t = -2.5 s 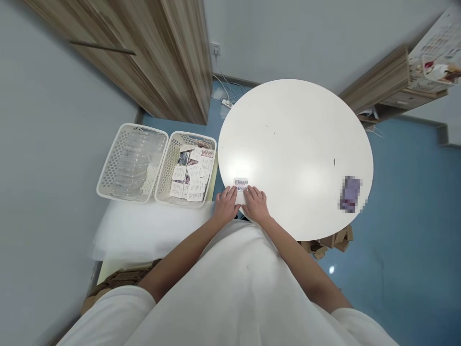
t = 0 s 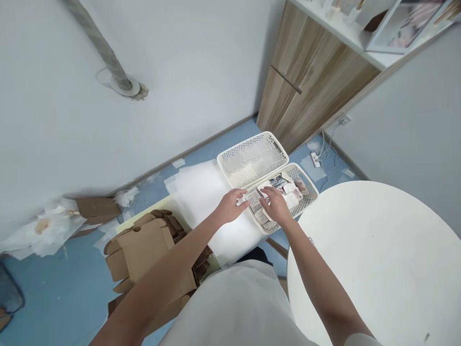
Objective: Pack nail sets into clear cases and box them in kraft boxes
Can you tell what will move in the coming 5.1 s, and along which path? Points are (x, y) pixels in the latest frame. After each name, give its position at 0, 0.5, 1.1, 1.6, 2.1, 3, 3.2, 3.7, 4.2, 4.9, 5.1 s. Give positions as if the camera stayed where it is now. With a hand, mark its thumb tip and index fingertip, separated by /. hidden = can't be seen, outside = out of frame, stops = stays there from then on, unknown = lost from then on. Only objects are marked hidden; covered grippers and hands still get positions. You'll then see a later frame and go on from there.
clear hinged plastic case: hidden (257, 170) (259, 167) (276, 269) outside outside outside outside outside (350, 329) (350, 323)
right hand: (261, 199)/(260, 190) (259, 172)/(261, 165) (262, 173)/(260, 165) (287, 284)/(295, 273) outside outside outside outside outside/(364, 343) outside/(346, 339) outside/(343, 336)

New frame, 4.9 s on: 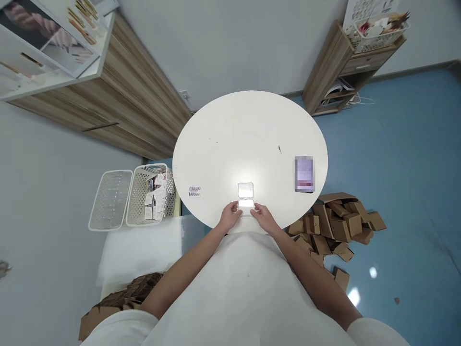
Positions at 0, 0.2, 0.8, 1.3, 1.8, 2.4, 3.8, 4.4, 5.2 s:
white card of purple press-on nails: (194, 191) (194, 191) (194, 191) (194, 191) (196, 192) (207, 197) (248, 204) (245, 206) (231, 220)
clear hinged plastic case: (246, 199) (246, 196) (247, 196) (247, 196) (247, 196) (247, 196) (247, 196) (245, 199) (231, 210)
left hand: (242, 211)/(239, 204) (243, 212)/(239, 201) (232, 216)/(231, 205) (193, 199)/(187, 186) (195, 199)/(193, 187) (207, 205)/(205, 188) (244, 214)/(244, 197) (242, 213)/(238, 203) (222, 216)/(224, 213)
right hand: (252, 211)/(251, 206) (251, 211)/(250, 205) (252, 208)/(256, 198) (208, 199)/(208, 188) (203, 198)/(203, 186) (213, 204)/(216, 189) (254, 213)/(250, 198) (252, 215)/(253, 200) (243, 216)/(243, 208)

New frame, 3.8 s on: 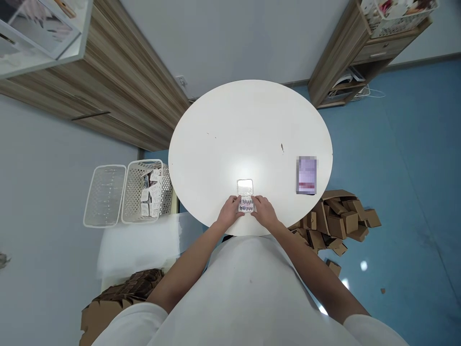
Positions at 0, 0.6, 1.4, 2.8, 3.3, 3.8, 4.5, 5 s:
white card of purple press-on nails: (246, 204) (244, 207) (229, 223) (243, 224) (254, 219) (241, 210) (186, 193) (180, 180)
clear hinged plastic case: (246, 196) (244, 200) (230, 214) (243, 224) (254, 218) (241, 210) (185, 193) (180, 180)
left hand: (242, 214)/(243, 196) (240, 213)/(237, 203) (219, 220)/(222, 216) (229, 218)/(234, 216) (246, 226)/(247, 215) (236, 218)/(232, 206) (192, 205)/(180, 194) (186, 193)/(175, 181)
right hand: (253, 213)/(249, 198) (251, 215)/(252, 200) (241, 220)/(242, 211) (251, 230)/(255, 214) (263, 223)/(264, 204) (251, 213)/(253, 195) (195, 198)/(198, 186) (187, 187)/(191, 175)

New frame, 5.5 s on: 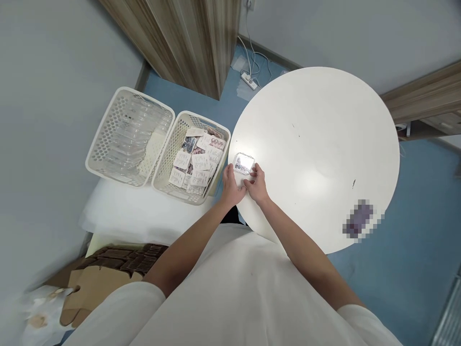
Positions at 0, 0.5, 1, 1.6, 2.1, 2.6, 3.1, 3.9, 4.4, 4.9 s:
white foam wrapping sheet: (144, 215) (144, 215) (144, 215) (144, 215) (144, 215) (151, 209) (154, 213) (167, 214) (201, 222) (244, 216)
left hand: (244, 185)/(232, 164) (246, 220)/(242, 204) (236, 262)/(232, 247) (190, 275)/(186, 261) (159, 235)/(161, 222) (160, 219)/(167, 217) (151, 228)/(158, 231) (152, 265)/(141, 255) (174, 277)/(174, 271) (276, 261)/(272, 234)
right hand: (245, 181)/(256, 163) (261, 217)/(263, 199) (255, 254)/(251, 242) (197, 272)/(198, 255) (176, 224)/(171, 208) (180, 233)/(164, 224) (159, 223)/(153, 214) (155, 245)/(159, 241) (193, 338)/(184, 314) (288, 253)/(262, 246)

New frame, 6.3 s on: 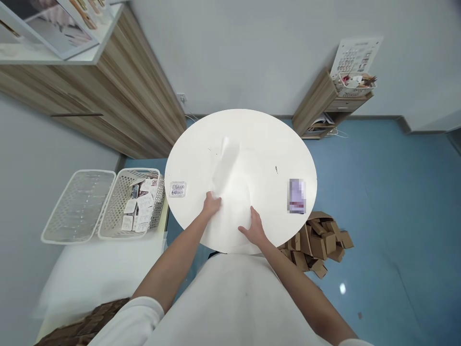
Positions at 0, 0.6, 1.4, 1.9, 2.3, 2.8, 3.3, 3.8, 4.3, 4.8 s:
white card of purple press-on nails: (178, 189) (178, 189) (178, 189) (178, 189) (178, 189) (174, 191) (185, 195) (242, 218) (250, 215) (241, 228)
clear hinged plastic case: (178, 189) (178, 189) (178, 189) (178, 189) (178, 189) (174, 191) (185, 195) (242, 218) (250, 215) (241, 228)
white foam wrapping sheet: (233, 196) (243, 201) stops
left hand: (221, 199)/(216, 196) (232, 222)/(234, 205) (236, 232)/(233, 216) (239, 232)/(236, 217) (217, 225)/(210, 211) (177, 204)/(168, 190) (189, 210)/(185, 195) (235, 235)/(234, 216) (244, 230)/(240, 212) (231, 245)/(235, 230)
right hand: (241, 227)/(252, 208) (248, 235)/(259, 218) (254, 235)/(252, 221) (256, 233)/(256, 220) (234, 221)/(235, 208) (176, 202)/(188, 191) (189, 206)/(197, 194) (248, 231)/(248, 216) (249, 230)/(251, 213) (254, 238)/(249, 235)

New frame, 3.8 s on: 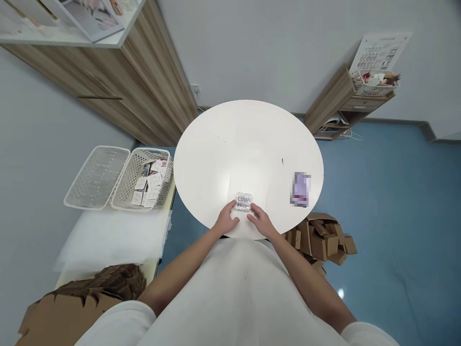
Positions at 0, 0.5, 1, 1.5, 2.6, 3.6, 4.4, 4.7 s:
clear hinged plastic case: (243, 202) (252, 200) (242, 210) (242, 210) (242, 210) (243, 208) (233, 231) (231, 226)
white foam wrapping sheet: (246, 189) (246, 189) (246, 189) (243, 193) (245, 192) (244, 195) (239, 202) (238, 198)
left hand: (236, 219)/(236, 201) (245, 216)/(243, 199) (231, 229)/(236, 216) (229, 232)/(230, 225) (226, 211)/(227, 211) (234, 225)/(240, 215) (234, 230)/(235, 222) (230, 221)/(234, 217)
right hand: (249, 216)/(250, 203) (249, 216)/(253, 201) (254, 226)/(249, 222) (253, 230)/(247, 229) (257, 219)/(254, 221) (242, 228)/(243, 218) (243, 226)/(242, 223) (243, 222)/(241, 216)

